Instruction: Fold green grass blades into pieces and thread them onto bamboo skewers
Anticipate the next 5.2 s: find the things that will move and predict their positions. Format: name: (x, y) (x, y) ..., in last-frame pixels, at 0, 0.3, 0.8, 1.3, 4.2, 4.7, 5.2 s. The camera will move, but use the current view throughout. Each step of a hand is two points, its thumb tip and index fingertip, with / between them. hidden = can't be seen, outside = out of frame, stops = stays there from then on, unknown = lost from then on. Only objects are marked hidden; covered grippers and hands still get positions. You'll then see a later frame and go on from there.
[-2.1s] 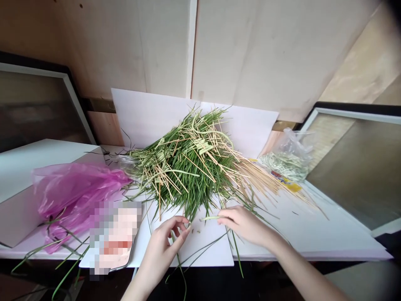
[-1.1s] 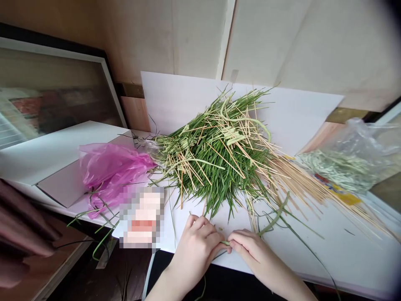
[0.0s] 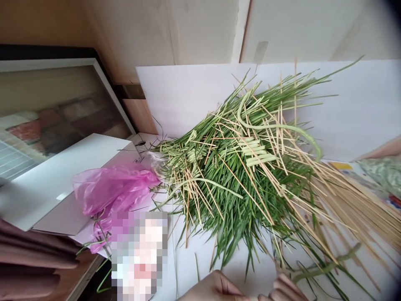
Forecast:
long green bean: (301, 277) (309, 281) (310, 281) outside outside outside outside
curved green bean piece: hidden hidden (232, 284) (239, 280) (238, 291) stops
left hand: outside outside (243, 293)/(240, 288) (245, 294)/(251, 277) unknown

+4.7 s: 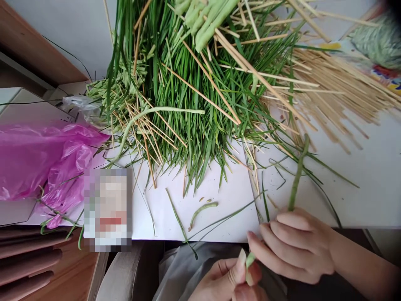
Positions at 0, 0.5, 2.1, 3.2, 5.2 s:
long green bean: (292, 205) (283, 189) (268, 190) (276, 183) (290, 194)
short green bean piece: hidden hidden (191, 201) (203, 194) (199, 198)
left hand: (249, 263)/(240, 296) (213, 239)/(221, 239) (200, 214)/(200, 202) (215, 222)/(214, 208) unknown
right hand: (257, 254)/(249, 237) (233, 222)/(240, 227) (212, 220)/(211, 204) (220, 202)/(228, 207) (242, 221)/(231, 216)

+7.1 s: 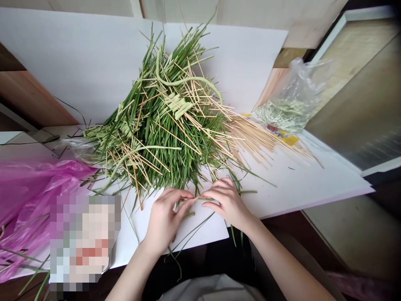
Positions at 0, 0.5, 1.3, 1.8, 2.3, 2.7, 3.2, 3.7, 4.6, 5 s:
long green bean: (226, 194) (223, 199) (254, 197) (224, 187) (221, 191) (227, 190) (215, 189) (217, 195) (229, 179) (211, 185)
left hand: (193, 200)/(193, 199) (196, 204)/(195, 202) (236, 198)/(228, 216) (195, 201)/(193, 202) (193, 198)/(193, 191) (208, 197)/(206, 196) (203, 194)/(202, 189) (211, 195)/(208, 193) (199, 191)/(197, 203) (185, 200)/(184, 190)
right hand: (200, 203)/(202, 199) (201, 201)/(201, 202) (235, 199)/(229, 203) (221, 189)/(215, 191) (235, 175)/(229, 175) (230, 188)/(226, 187) (214, 191)/(214, 195) (214, 195)/(215, 204) (220, 181)/(214, 187) (202, 188)/(199, 185)

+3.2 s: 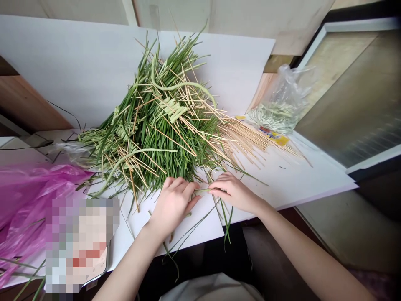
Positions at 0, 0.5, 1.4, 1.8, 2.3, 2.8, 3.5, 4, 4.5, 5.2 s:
long green bean: (210, 190) (212, 195) (224, 179) (207, 186) (200, 191) (198, 190) (193, 193) (194, 197) (197, 195) (207, 188)
left hand: (198, 194)/(197, 189) (206, 195)/(203, 193) (194, 192)/(193, 204) (181, 202)/(181, 192) (196, 194)/(196, 191) (183, 189)/(180, 189) (185, 193)/(183, 193) (190, 201)/(190, 196) (198, 195)/(192, 207) (174, 203)/(172, 191)
right hand: (209, 191)/(209, 195) (210, 195)/(211, 204) (215, 181)/(210, 187) (198, 189)/(195, 186) (194, 195)/(189, 181) (205, 182)/(200, 189) (199, 191)/(197, 201) (199, 196)/(197, 204) (199, 192)/(198, 195) (215, 181)/(213, 173)

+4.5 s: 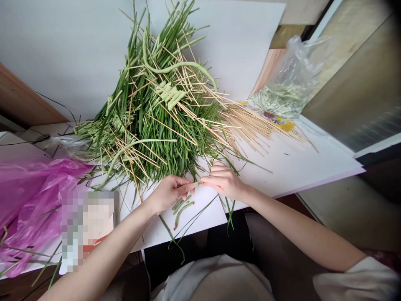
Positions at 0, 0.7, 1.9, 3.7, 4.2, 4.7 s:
long green bean: (198, 184) (208, 177) stops
bamboo skewer: hidden hidden (250, 140) hidden hidden (300, 167)
left hand: (199, 184)/(194, 196) (175, 193)/(173, 181) (162, 224)/(160, 216) (180, 215)/(181, 211) (180, 214)/(181, 212) (180, 211)/(179, 208)
right hand: (201, 182)/(200, 184) (217, 169)/(214, 161) (255, 147)/(252, 148) unknown

